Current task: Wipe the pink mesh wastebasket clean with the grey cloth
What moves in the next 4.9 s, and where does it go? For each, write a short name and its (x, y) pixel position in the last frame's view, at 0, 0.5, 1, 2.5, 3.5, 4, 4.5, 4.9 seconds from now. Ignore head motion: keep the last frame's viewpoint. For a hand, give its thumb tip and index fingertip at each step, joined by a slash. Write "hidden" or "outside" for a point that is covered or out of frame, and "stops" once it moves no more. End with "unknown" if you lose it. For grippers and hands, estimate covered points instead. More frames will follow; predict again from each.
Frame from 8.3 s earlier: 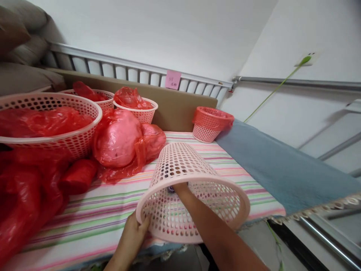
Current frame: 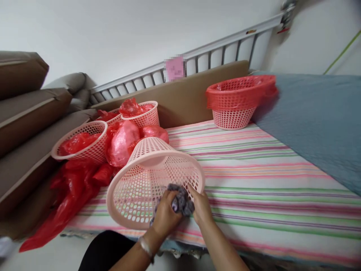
pink mesh wastebasket: (155, 184) (147, 190) (144, 183) outside outside outside outside outside
grey cloth: (180, 200) (159, 167) (164, 174) hidden outside outside outside outside
left hand: (175, 209)/(179, 192) (163, 163)/(160, 160) (167, 178)/(165, 168) outside/(13, 265) outside/(46, 269) outside outside/(45, 268) outside/(45, 269)
right hand: (188, 184)/(188, 181) (182, 193)/(180, 188) (179, 185)/(178, 182) outside outside outside/(137, 252) (141, 247)/(142, 234) outside

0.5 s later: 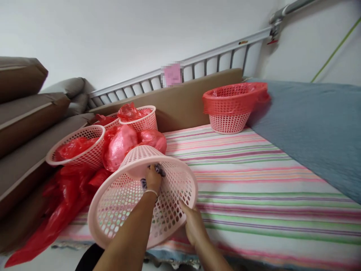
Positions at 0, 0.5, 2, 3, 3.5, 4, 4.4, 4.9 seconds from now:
pink mesh wastebasket: (144, 196) (141, 190) outside outside outside outside outside outside
grey cloth: (157, 172) (162, 180) hidden outside outside outside outside outside
left hand: (161, 168)/(157, 164) (164, 183)/(162, 173) outside outside outside outside outside outside
right hand: (179, 199)/(177, 194) (176, 190)/(175, 187) outside outside outside/(133, 264) (137, 259)/(139, 244) outside outside

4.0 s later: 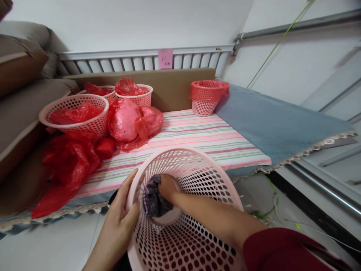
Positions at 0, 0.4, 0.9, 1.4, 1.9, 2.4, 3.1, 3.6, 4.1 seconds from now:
pink mesh wastebasket: (182, 209) (185, 209) (183, 208) (184, 207) (186, 206) (186, 207) (191, 207) stops
grey cloth: (155, 198) (163, 222) (161, 202) (160, 192) (160, 211) (173, 210) (162, 197) (160, 205) (167, 200)
left hand: (141, 195)/(137, 171) (141, 198)/(137, 171) (142, 196)/(139, 171) (141, 197)/(139, 171) (145, 194)/(145, 168) (146, 193)/(145, 168) (152, 190)/(151, 165) (149, 189)/(148, 166) (150, 190)/(149, 167)
right hand: (161, 184)/(158, 180) (163, 217)/(160, 217) (166, 219)/(155, 215) (165, 195)/(156, 184) (157, 223)/(154, 223) (169, 216)/(170, 215) (160, 203)/(155, 187) (165, 213)/(162, 207) (168, 202)/(164, 202)

